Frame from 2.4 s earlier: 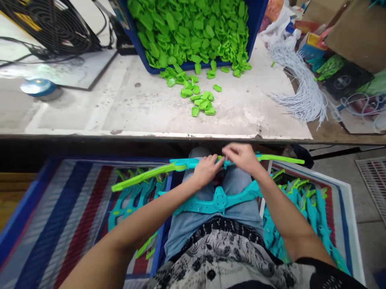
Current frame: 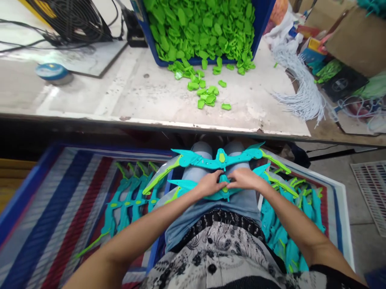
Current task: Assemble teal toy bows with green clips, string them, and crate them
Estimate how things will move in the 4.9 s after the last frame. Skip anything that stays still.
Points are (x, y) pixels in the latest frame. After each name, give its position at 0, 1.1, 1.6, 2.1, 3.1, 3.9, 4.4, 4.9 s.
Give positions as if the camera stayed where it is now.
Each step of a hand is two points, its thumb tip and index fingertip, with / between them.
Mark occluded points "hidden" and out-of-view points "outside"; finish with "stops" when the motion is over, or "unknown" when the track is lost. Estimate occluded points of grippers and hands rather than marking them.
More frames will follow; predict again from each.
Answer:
green plastic clip: (225, 189) (235, 179) (227, 182) (225, 188) hidden hidden (218, 183) (216, 187)
left hand: (227, 183)/(223, 177) (229, 178)/(221, 180) (231, 177)/(222, 180) (231, 185)/(222, 180) (231, 185)/(222, 182) (230, 185)/(220, 182) (213, 196)/(226, 189) (219, 191)/(226, 174)
right hand: (224, 179)/(228, 178) (235, 180)/(231, 173) (227, 185)/(225, 179) (225, 187)/(237, 173) (223, 188)/(228, 171) (222, 188)/(223, 174) (294, 147)/(287, 146) unknown

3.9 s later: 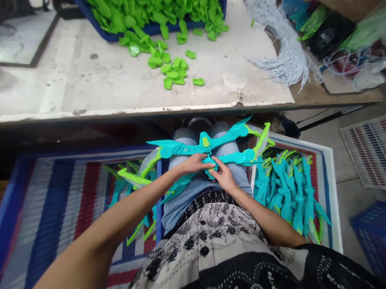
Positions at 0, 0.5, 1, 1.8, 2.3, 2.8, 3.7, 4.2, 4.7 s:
teal toy bow with green tips: (206, 144) (206, 144) (206, 144) (197, 137) stops
teal toy bow with green tips: (210, 165) (203, 170) (204, 171) (200, 172) stops
white bowstring: hidden hidden hidden (289, 124) (280, 131) (276, 134) (267, 173) (243, 179) (213, 186)
left hand: (216, 165)/(206, 164) (200, 179)/(213, 170) (207, 173)/(211, 156) (215, 150)/(211, 140) (270, 173)/(270, 172) (274, 172)/(278, 171) (254, 174)/(249, 180) unknown
right hand: (208, 170)/(210, 156) (275, 115)/(269, 116) unknown

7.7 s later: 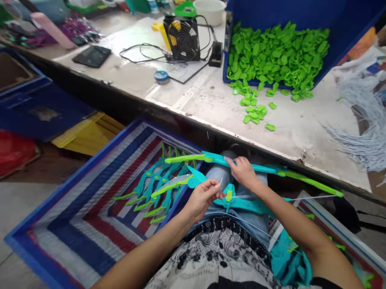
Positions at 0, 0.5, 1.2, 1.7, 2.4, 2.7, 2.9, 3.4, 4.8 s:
teal toy bow with green tips: (244, 165) (252, 171) (253, 170) (250, 175) (234, 166) (231, 165) (231, 167) (230, 174) (231, 173)
white bowstring: (280, 199) (250, 184) (247, 182) (248, 191) (235, 185) (235, 186) (235, 186) (227, 181) (249, 194)
left hand: (223, 185)/(219, 188) (181, 150)/(181, 153) (178, 144)/(179, 148) (183, 148)/(181, 147) (184, 155)/(183, 152) (184, 154)/(184, 151) (185, 154)/(185, 151) (186, 151)/(190, 152) (177, 144)/(178, 146)
right hand: (232, 167)/(225, 158) (239, 169)/(235, 163) (238, 168)/(235, 162) (237, 172)/(236, 165) (182, 151)/(180, 152) (184, 150)/(181, 152) (186, 150)/(184, 152) (199, 98)/(200, 102) (182, 145)/(177, 145)

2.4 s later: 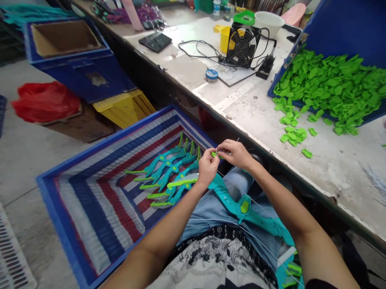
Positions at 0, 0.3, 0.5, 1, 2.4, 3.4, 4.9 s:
teal toy bow with green tips: (268, 183) (266, 182) (267, 183) (270, 191) (278, 192) (273, 194) (275, 204)
teal toy bow with green tips: (244, 210) (244, 210) (244, 210) (244, 210) (244, 210) (244, 210) (251, 215)
white bowstring: (232, 224) (232, 224) (232, 224) (232, 224) hidden hidden (215, 219)
white bowstring: (265, 202) (264, 203) (264, 204) (255, 195) (285, 218) (273, 221) (261, 210)
left hand: (218, 156)/(217, 152) (218, 155)/(218, 152) (219, 155)/(219, 152) (222, 153)/(225, 155) (219, 145)/(218, 147) (220, 153)/(222, 155) (199, 223)/(195, 224)
right hand: (219, 152)/(216, 152) (219, 151)/(216, 152) (221, 151)/(220, 153) (250, 108)/(249, 111) (222, 147)/(216, 145) (224, 153)/(222, 155) (199, 184)/(199, 176)

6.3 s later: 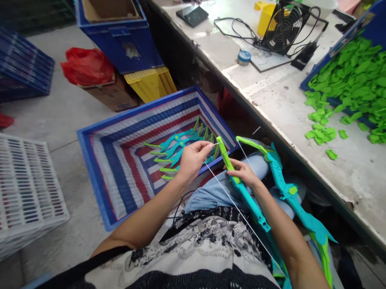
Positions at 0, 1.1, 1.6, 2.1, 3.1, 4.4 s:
teal toy bow with green tips: (259, 217) (254, 224) (248, 220) (225, 182) (239, 212) (258, 226)
white bowstring: (241, 214) (232, 211) (227, 206) (226, 163) (243, 209) (235, 209)
left hand: (216, 145)/(213, 147) (215, 144)/(213, 141) (213, 144)/(213, 143) (222, 130)/(228, 135) (220, 130)/(215, 135) (222, 146)/(223, 152)
right hand: (227, 173)/(223, 159) (223, 166)/(221, 155) (216, 138)/(217, 143) (218, 137)/(221, 139) (221, 136)/(217, 128) (225, 145)/(220, 148)

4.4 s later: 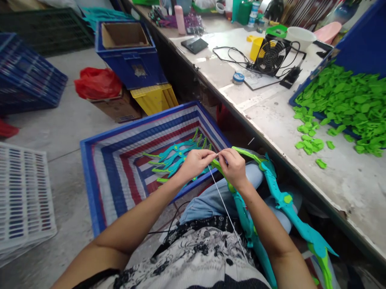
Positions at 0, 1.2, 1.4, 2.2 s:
teal toy bow with green tips: (285, 201) (280, 208) (269, 201) (179, 158)
teal toy bow with green tips: (250, 233) (260, 227) (259, 210) (171, 170)
green plastic clip: hidden (258, 230) (256, 211) (170, 171)
white bowstring: (229, 217) (288, 232) (288, 204) (180, 148)
white bowstring: hidden (287, 190) (288, 193) (180, 142)
left hand: (217, 155)/(218, 161) (249, 207)/(255, 199) (246, 196)/(257, 184) (162, 168)/(168, 161)
right hand: (220, 155)/(216, 158) (276, 205)/(269, 195) (266, 198)/(258, 195) (258, 124)/(255, 124)

